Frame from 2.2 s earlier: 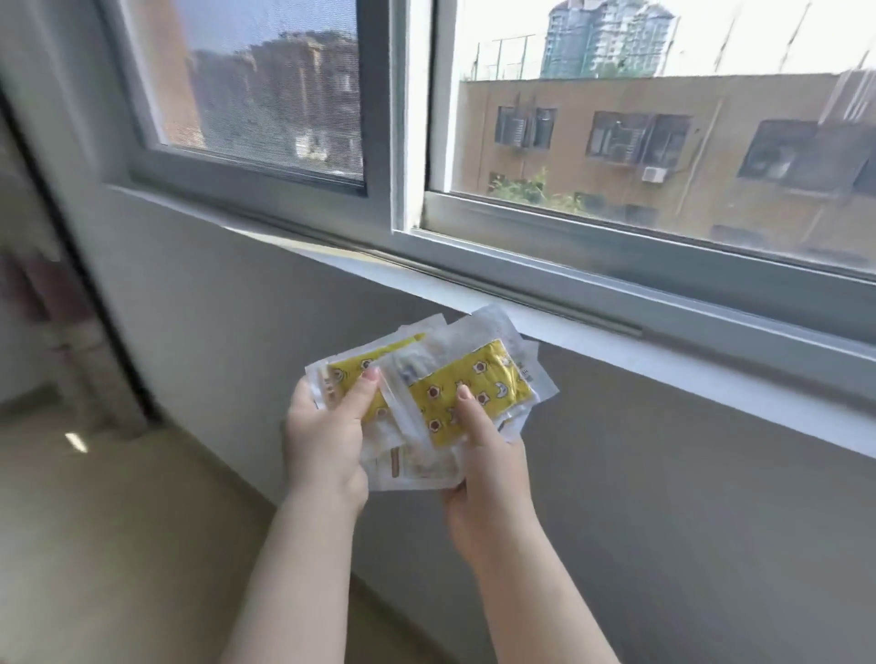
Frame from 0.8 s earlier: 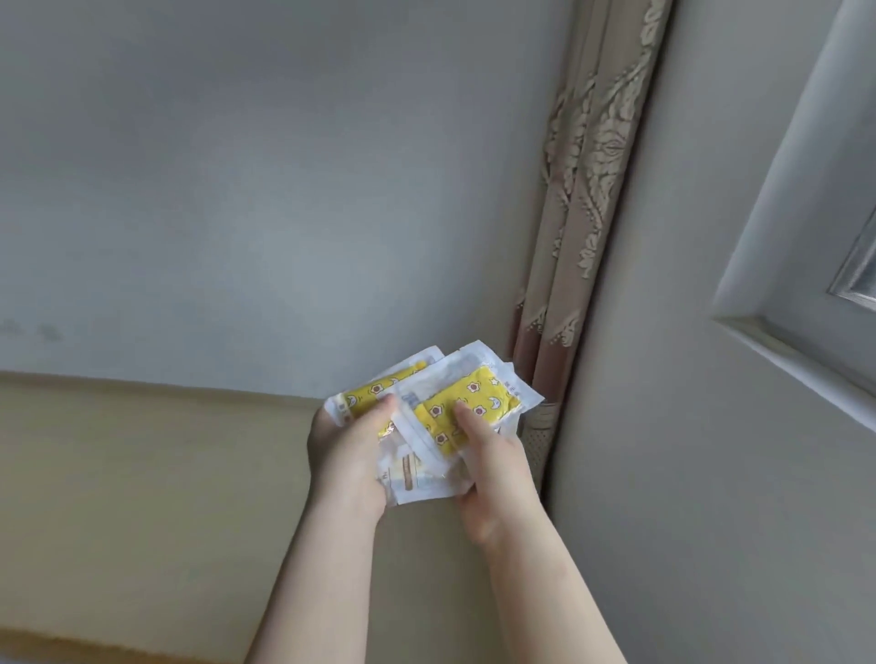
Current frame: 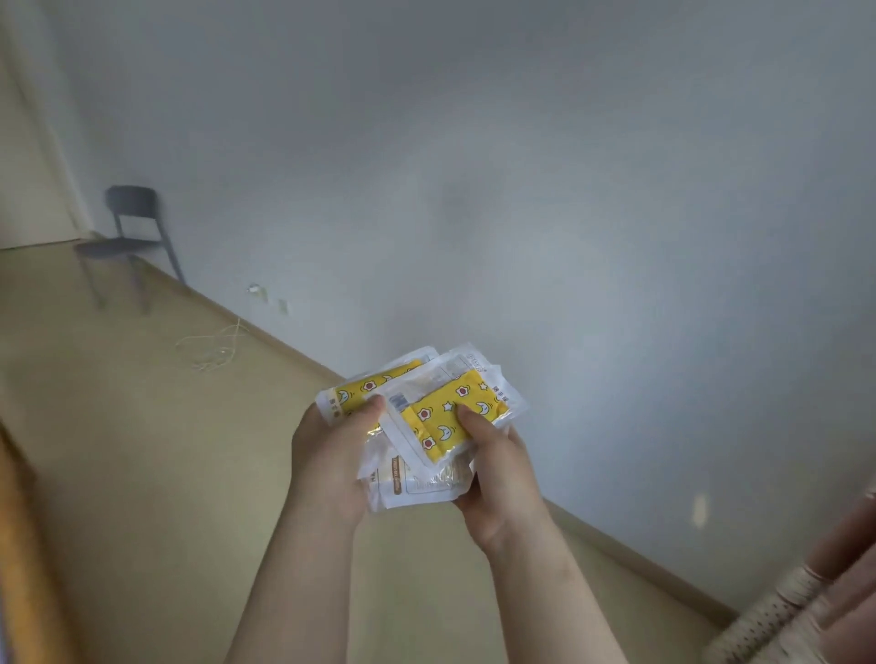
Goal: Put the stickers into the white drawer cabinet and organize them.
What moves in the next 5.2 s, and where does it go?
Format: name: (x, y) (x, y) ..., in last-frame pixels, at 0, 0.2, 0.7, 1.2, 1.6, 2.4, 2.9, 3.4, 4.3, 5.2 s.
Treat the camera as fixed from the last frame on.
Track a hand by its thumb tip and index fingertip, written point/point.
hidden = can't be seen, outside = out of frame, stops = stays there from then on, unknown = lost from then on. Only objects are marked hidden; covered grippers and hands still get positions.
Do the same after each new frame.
bunch of yellow sticker packs: (422, 422) (352, 351) (231, 270) (171, 222) (74, 200) outside outside outside outside outside
left hand: (383, 400)/(378, 385) (319, 334)/(317, 326) (207, 262)/(200, 257) (149, 214)/(140, 211) (49, 193)/(38, 191) outside outside outside outside outside
right hand: (450, 412)/(441, 396) (373, 338)/(367, 329) (249, 262)/(242, 259) (185, 217)/(180, 214) (86, 195)/(81, 192) (3, 178)/outside outside outside outside outside

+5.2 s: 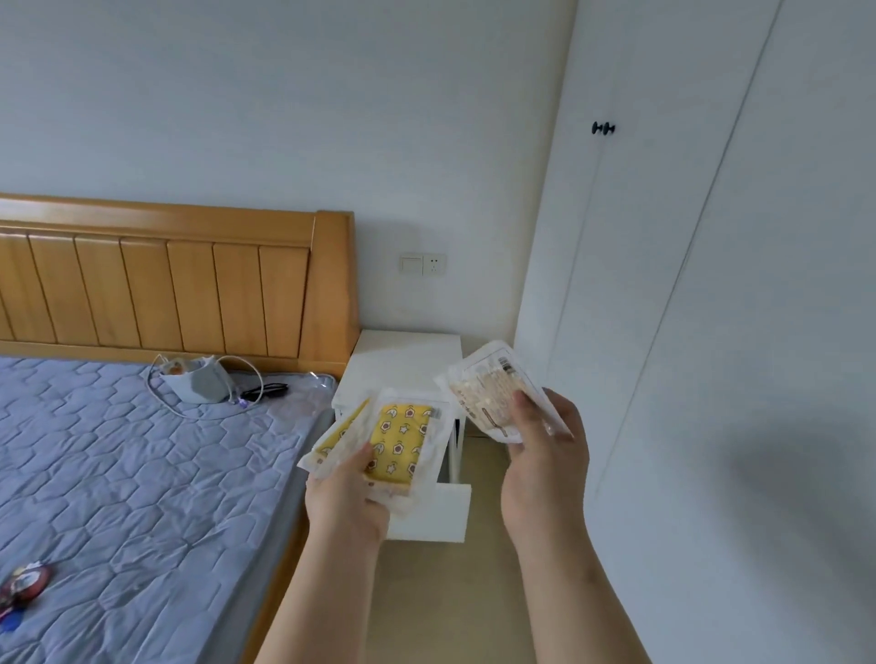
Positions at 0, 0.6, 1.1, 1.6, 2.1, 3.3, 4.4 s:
bunch of yellow sticker packs: (386, 444) (384, 323) (419, 333) (402, 354) (375, 394) (384, 467) (379, 475)
left hand: (378, 441)/(363, 435) (375, 320)/(370, 309) (411, 307)/(412, 308) (380, 337)/(388, 340) (360, 377)/(364, 376) (370, 448)/(368, 453) (374, 472)/(369, 454)
right hand: (504, 392)/(518, 390) (392, 302)/(388, 311) (430, 325)/(442, 328) (411, 345)/(418, 347) (383, 387)/(384, 386) (395, 459)/(400, 462) (401, 465)/(401, 468)

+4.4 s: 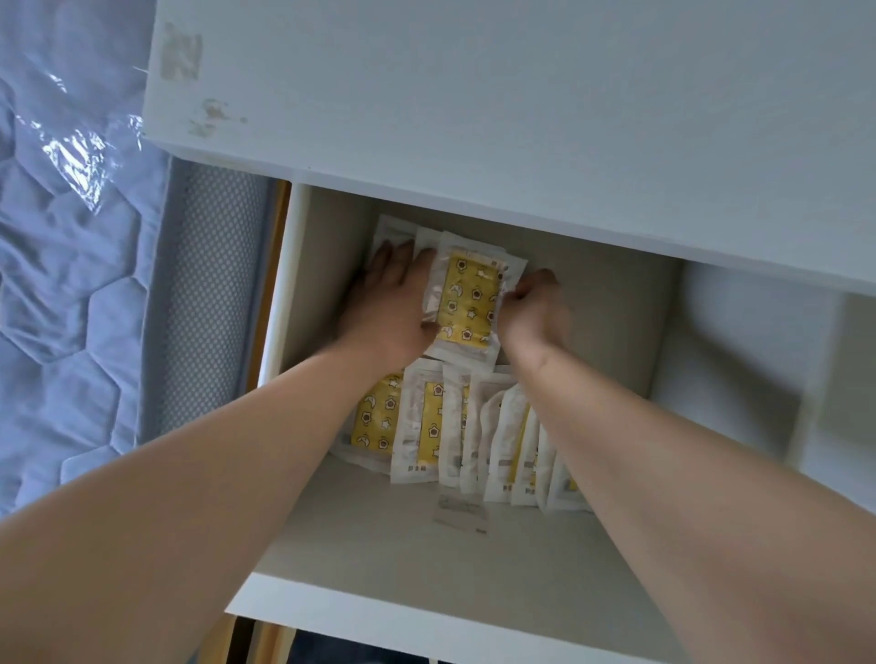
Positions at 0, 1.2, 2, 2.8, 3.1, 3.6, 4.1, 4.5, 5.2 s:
bunch of yellow sticker packs: (454, 294) (454, 297) (447, 295) (447, 295) (447, 295) (453, 292) (459, 279) (477, 274) (586, 417)
left hand: (438, 314)/(427, 236) (417, 329)/(433, 255) (402, 386)/(417, 352) (493, 433)/(513, 366) (489, 427)/(515, 375) (401, 310)/(392, 267) (430, 277)/(412, 258) (454, 247)/(451, 235) (565, 427)/(564, 384)
right hand: (520, 288)/(517, 285) (479, 330)/(511, 279) (532, 412)/(558, 373) (530, 417)/(527, 379) (558, 396)/(563, 366) (494, 307)/(516, 292) (476, 292)/(490, 283) (504, 250)/(517, 268) (606, 401)/(617, 371)

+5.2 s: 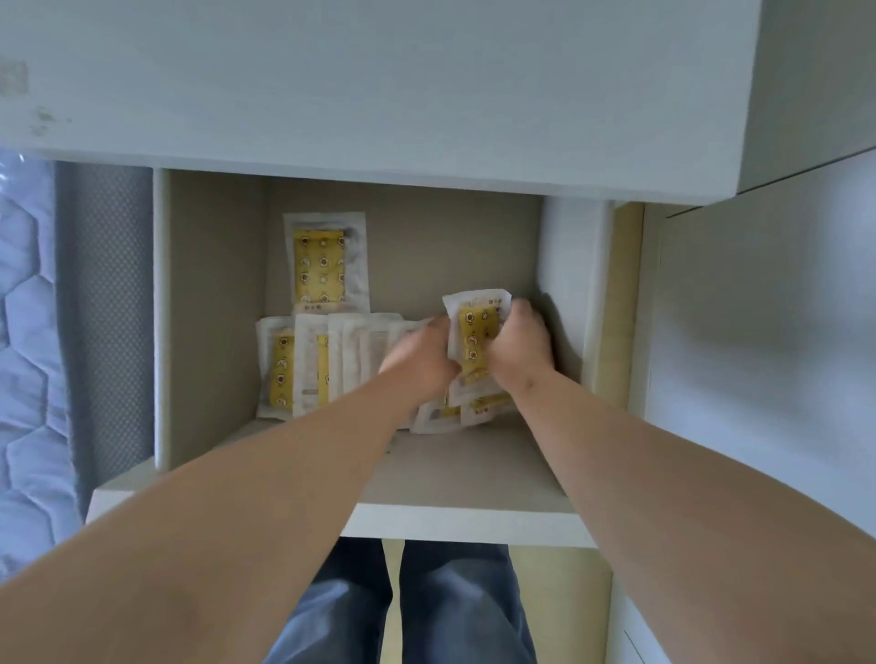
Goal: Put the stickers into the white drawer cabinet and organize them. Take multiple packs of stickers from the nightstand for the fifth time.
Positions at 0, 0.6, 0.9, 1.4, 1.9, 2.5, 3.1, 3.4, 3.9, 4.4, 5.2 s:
bunch of yellow sticker packs: (476, 349) (459, 385) (452, 389) (454, 385) (454, 385) (446, 387) (445, 399) (445, 399) hidden hidden hidden
left hand: (458, 359)/(458, 325) (433, 368)/(446, 311) (415, 358)/(424, 323) (420, 344)/(422, 339) (421, 349)/(419, 362) (408, 381)/(403, 312) (398, 390)/(392, 310) (400, 433)/(420, 263) unknown
right hand: (493, 333)/(503, 307) (485, 364)/(464, 319) (478, 382)/(470, 334) (500, 364)/(467, 328) (490, 371)/(466, 320) (473, 389)/(462, 321) (438, 382)/(487, 318) (464, 479)/(566, 401) unknown

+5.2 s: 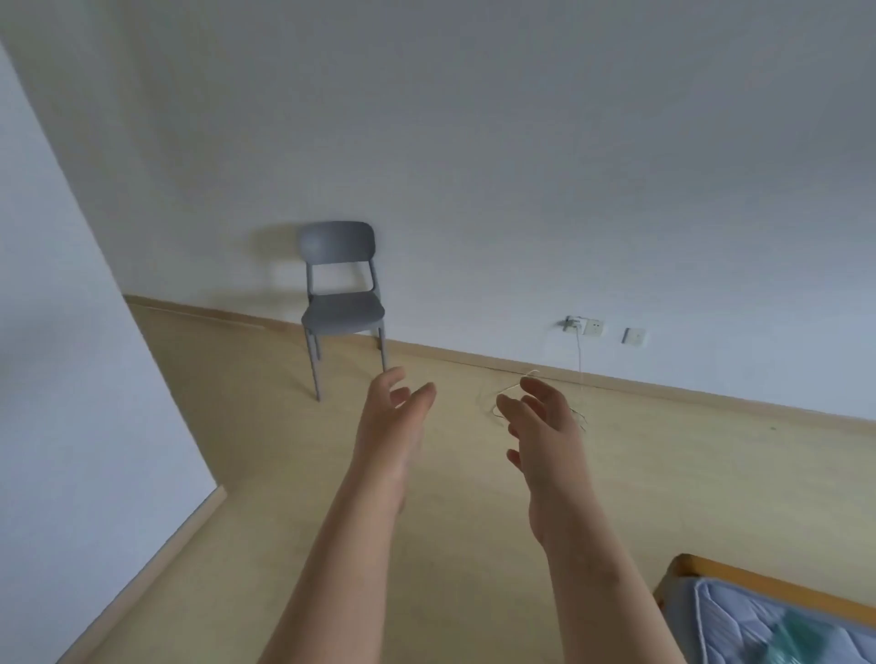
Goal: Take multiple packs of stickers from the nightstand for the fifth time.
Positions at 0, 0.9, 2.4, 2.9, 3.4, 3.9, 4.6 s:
left hand: (427, 376)/(404, 360) (649, 263)/(651, 258) outside outside outside outside unknown
right hand: (502, 394)/(516, 373) (687, 275)/(691, 274) outside outside outside outside unknown

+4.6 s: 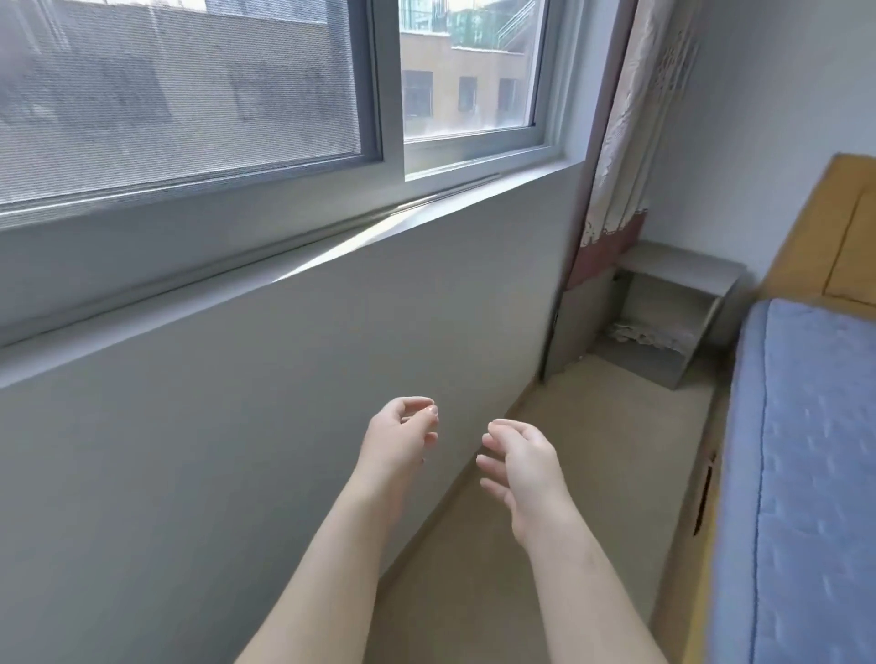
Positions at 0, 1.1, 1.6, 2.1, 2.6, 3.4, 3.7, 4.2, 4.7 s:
yellow patterned sticker pack: hidden hidden hidden hidden hidden (640, 321) (641, 322) (632, 334) (628, 342)
left hand: (431, 404)/(440, 401) (616, 236)/(617, 233) (656, 211)/(659, 209) (659, 237)/(661, 236) (632, 299)/(631, 301) (619, 349)/(614, 341) (620, 348)/(614, 341) (623, 343)/(614, 336) (628, 359)/(627, 347)
right hand: (492, 425)/(488, 422) (647, 251)/(645, 249) (680, 219)/(680, 215) (682, 242)/(681, 240) (647, 312)/(648, 310) (635, 341)/(639, 332) (629, 340)/(637, 334) (625, 355)/(630, 349) (641, 348)/(647, 338)

